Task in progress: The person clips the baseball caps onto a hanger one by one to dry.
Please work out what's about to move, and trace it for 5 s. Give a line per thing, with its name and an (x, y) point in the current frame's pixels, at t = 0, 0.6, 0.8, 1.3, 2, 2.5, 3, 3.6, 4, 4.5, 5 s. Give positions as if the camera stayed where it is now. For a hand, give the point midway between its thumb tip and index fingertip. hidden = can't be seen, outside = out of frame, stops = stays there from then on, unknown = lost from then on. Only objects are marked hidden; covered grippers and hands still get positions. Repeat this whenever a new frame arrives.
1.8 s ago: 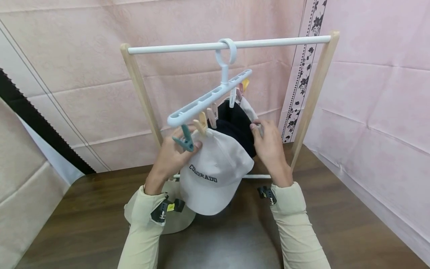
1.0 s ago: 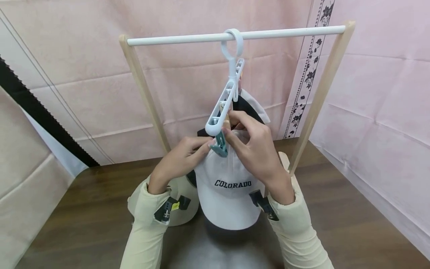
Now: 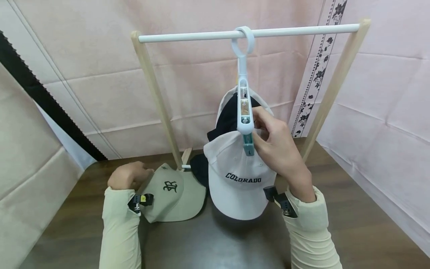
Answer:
khaki SPORT cap: (171, 193) (175, 195) (178, 200) (182, 192) (183, 170) (181, 187) (174, 190) hidden hidden (216, 221) (235, 224)
white COLORADO cap: (239, 175) (241, 175) (239, 175) (240, 174) (240, 175) (239, 174) (242, 176) (248, 172) (256, 176) (260, 187) (224, 140)
black cap: (230, 109) (231, 109) (230, 109) (230, 109) (230, 109) (231, 109) (231, 109) (230, 109) (230, 109) (254, 111) (257, 110)
left hand: (148, 171) (152, 179) (163, 176) (171, 162) (175, 142) (162, 146) (143, 152) (178, 151) (198, 147) (225, 159) (228, 162)
right hand: (245, 123) (245, 123) (245, 123) (242, 121) (244, 120) (248, 121) (246, 121) (250, 118) (250, 134) (238, 148) (238, 139)

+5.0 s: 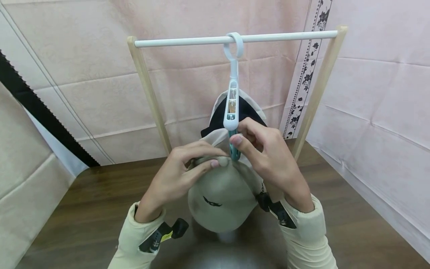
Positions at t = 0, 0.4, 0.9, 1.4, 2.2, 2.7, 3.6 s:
light blue clip hanger: (233, 94) (232, 94) (231, 94) (232, 94) (229, 88) (233, 84) (229, 86)
khaki SPORT cap: (220, 194) (219, 197) (216, 196) (214, 198) (209, 196) (184, 179) (178, 145)
white COLORADO cap: (216, 139) (214, 138) (213, 138) (214, 137) (236, 154) (218, 162) (198, 151)
white COLORADO cap: (254, 105) (253, 104) (253, 105) (253, 105) (258, 105) (275, 111) (262, 143)
dark navy cap: (215, 124) (214, 123) (213, 124) (214, 124) (239, 131) (237, 147) (214, 153)
black cap: (247, 111) (246, 109) (245, 110) (246, 109) (245, 115) (254, 124) (240, 137)
left hand: (221, 161) (223, 163) (219, 160) (218, 155) (191, 156) (164, 132) (166, 123)
right hand: (230, 139) (228, 136) (227, 137) (229, 138) (260, 112) (273, 111) (257, 146)

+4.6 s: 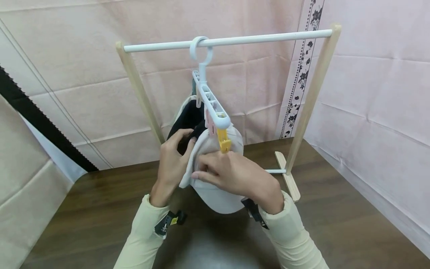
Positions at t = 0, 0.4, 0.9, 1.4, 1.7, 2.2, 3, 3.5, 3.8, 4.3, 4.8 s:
light blue clip hanger: (206, 93) (186, 96) (178, 94) (173, 94) stops
khaki SPORT cap: (184, 105) (203, 104) (207, 108) (209, 106) (222, 117) (220, 117) (220, 113) (222, 113) (221, 113) stops
black COLORADO cap: hidden hidden hidden (226, 179) (226, 179) (225, 179) (228, 174) (244, 169) (246, 171) (251, 168) (251, 166)
white COLORADO cap: (180, 115) (207, 116) (208, 118) (209, 119) (215, 126) stops
white COLORADO cap: (218, 170) (206, 174) (192, 178) (185, 173) (172, 176) (172, 176) (177, 176) (178, 176) stops
dark navy cap: (188, 123) (173, 120) (195, 118) (206, 131) (204, 133) (203, 133) (205, 129) stops
black cap: (198, 133) (172, 135) (192, 125) (194, 128) (191, 137) stops
left hand: (193, 134) (178, 136) (157, 131) (160, 134) (147, 133) (145, 132) (152, 134) (151, 134) (153, 135) (155, 136) (157, 134)
right hand: (201, 175) (211, 145) (196, 143) (217, 134) (229, 144) (221, 162) (227, 160) (254, 157) (254, 162) (227, 171) (226, 179)

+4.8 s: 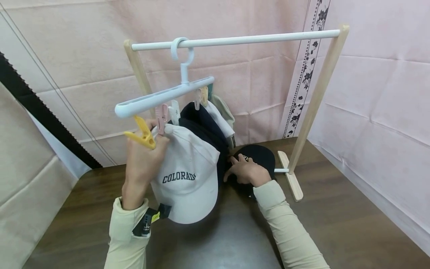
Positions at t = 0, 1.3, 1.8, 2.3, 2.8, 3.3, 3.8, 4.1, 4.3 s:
light blue clip hanger: (178, 91) (180, 92) (182, 92) (181, 91) (180, 91) (179, 91) (186, 89) stops
khaki SPORT cap: (224, 112) (222, 109) (219, 107) (210, 109) (211, 109) (212, 110) (220, 118) stops
black COLORADO cap: (254, 164) (248, 183) (252, 173) (252, 164) (260, 174) (256, 177) (254, 171) stops
white COLORADO cap: (220, 121) (222, 119) (221, 117) (213, 119) (214, 121) (214, 120) (166, 121) stops
white COLORADO cap: (186, 173) (191, 173) (197, 173) stops
dark navy cap: (208, 126) (212, 125) (215, 124) (210, 124) (211, 125) (210, 127) (175, 120) stops
black cap: (198, 132) (203, 131) (208, 129) hidden hidden hidden hidden hidden hidden
left hand: (163, 131) (166, 133) (169, 137) (171, 125) (171, 124) (167, 138) (221, 153) (227, 157) (222, 159)
right hand: (229, 178) (230, 159) (245, 145) (252, 134) (249, 135) (249, 138) (245, 129) (246, 134) (245, 135)

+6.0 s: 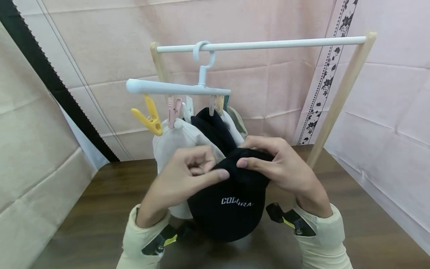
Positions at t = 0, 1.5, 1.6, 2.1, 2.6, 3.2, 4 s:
light blue clip hanger: (193, 90) (202, 89) (204, 90) (207, 94) (210, 97) (215, 99) (237, 91)
khaki SPORT cap: (237, 122) (229, 105) (229, 104) (232, 100) (233, 99) (230, 102) hidden
black COLORADO cap: (228, 196) (221, 188) (221, 187) (228, 189) (231, 185) (229, 183) (286, 181)
white COLORADO cap: (231, 129) (230, 117) (230, 115) (232, 113) (235, 112) (233, 114) (197, 119)
white COLORADO cap: (176, 148) (198, 138) (205, 135) (220, 138) (199, 190) (201, 151) (239, 160)
dark navy cap: (218, 127) (220, 120) (221, 119) (224, 118) (225, 116) (201, 114) (210, 130)
black cap: (206, 132) (216, 126) (217, 127) (223, 128) (226, 128) (195, 125) (230, 136)
left hand: (212, 172) (186, 121) (193, 126) (203, 126) (211, 130) (221, 140) (198, 126)
right hand: (236, 162) (215, 154) (215, 154) (221, 159) (225, 147) (229, 148) (292, 153)

